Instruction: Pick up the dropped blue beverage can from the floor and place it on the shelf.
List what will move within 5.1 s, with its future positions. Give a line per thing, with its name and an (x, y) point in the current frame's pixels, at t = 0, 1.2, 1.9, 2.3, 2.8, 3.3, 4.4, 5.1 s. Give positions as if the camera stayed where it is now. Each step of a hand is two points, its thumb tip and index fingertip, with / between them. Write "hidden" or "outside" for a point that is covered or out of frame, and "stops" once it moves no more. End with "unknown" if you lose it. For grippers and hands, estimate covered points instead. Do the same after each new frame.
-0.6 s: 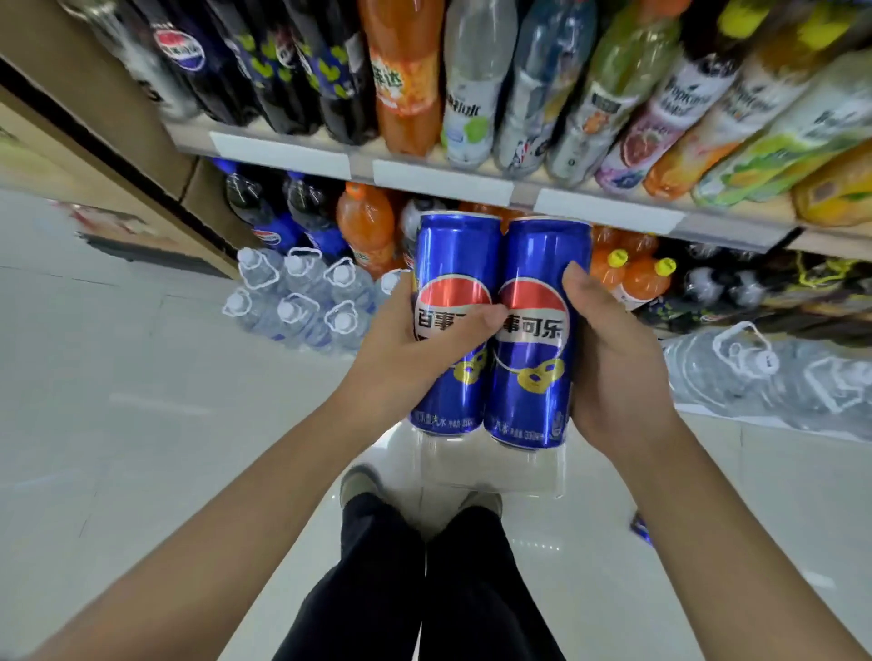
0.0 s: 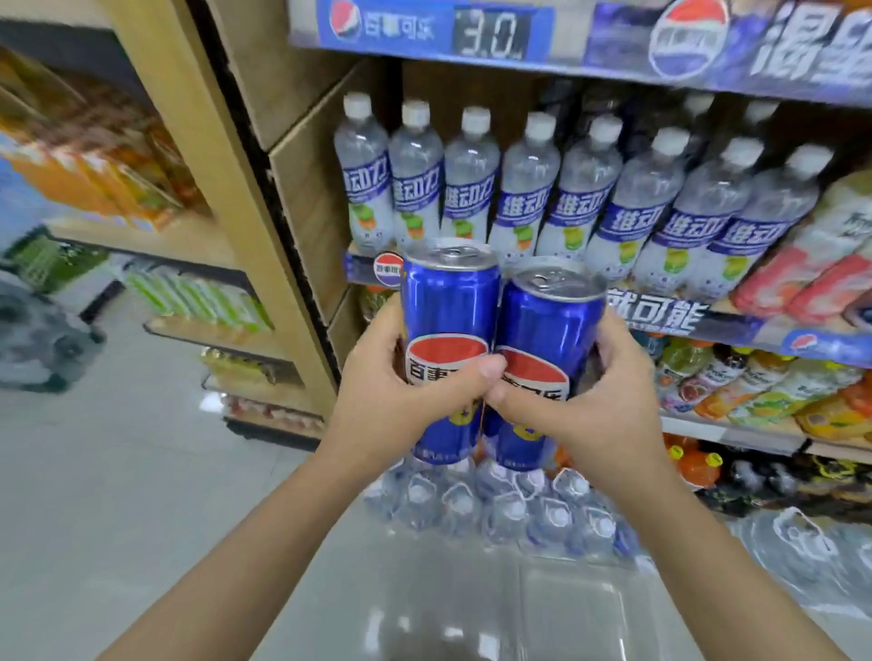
slim blue Pepsi can: (448, 352) hidden hidden hidden outside outside hidden hidden
slim blue Pepsi can: (540, 365) hidden hidden hidden outside outside hidden hidden

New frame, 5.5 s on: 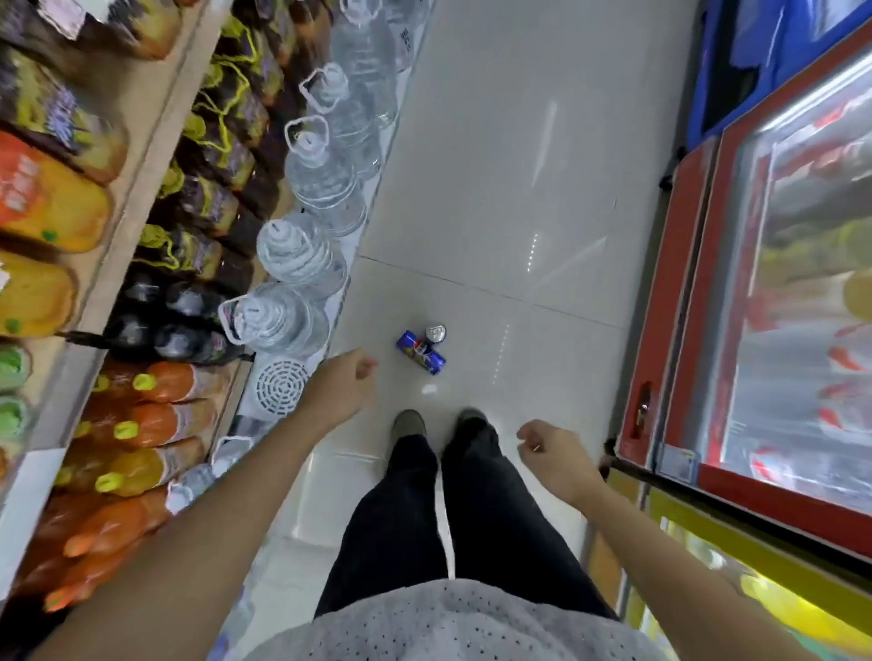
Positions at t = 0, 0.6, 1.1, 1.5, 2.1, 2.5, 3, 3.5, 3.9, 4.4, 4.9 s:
slim blue Pepsi can: (421, 352) (421, 352) (419, 353) (407, 353) (319, 354) outside hidden hidden hidden hidden hidden
slim blue Pepsi can: (433, 337) (433, 337) (435, 334) (434, 327) (379, 302) outside hidden hidden hidden hidden hidden
left hand: (374, 376)/(378, 365) (439, 360)/(411, 353) (438, 351)/(407, 350) (423, 362)/(400, 340) (352, 369)/(295, 314) outside unknown
right hand: (525, 443)/(519, 438) (449, 354)/(455, 323) (429, 352)/(432, 328) (432, 344)/(432, 331) (387, 324)/(359, 290) outside unknown

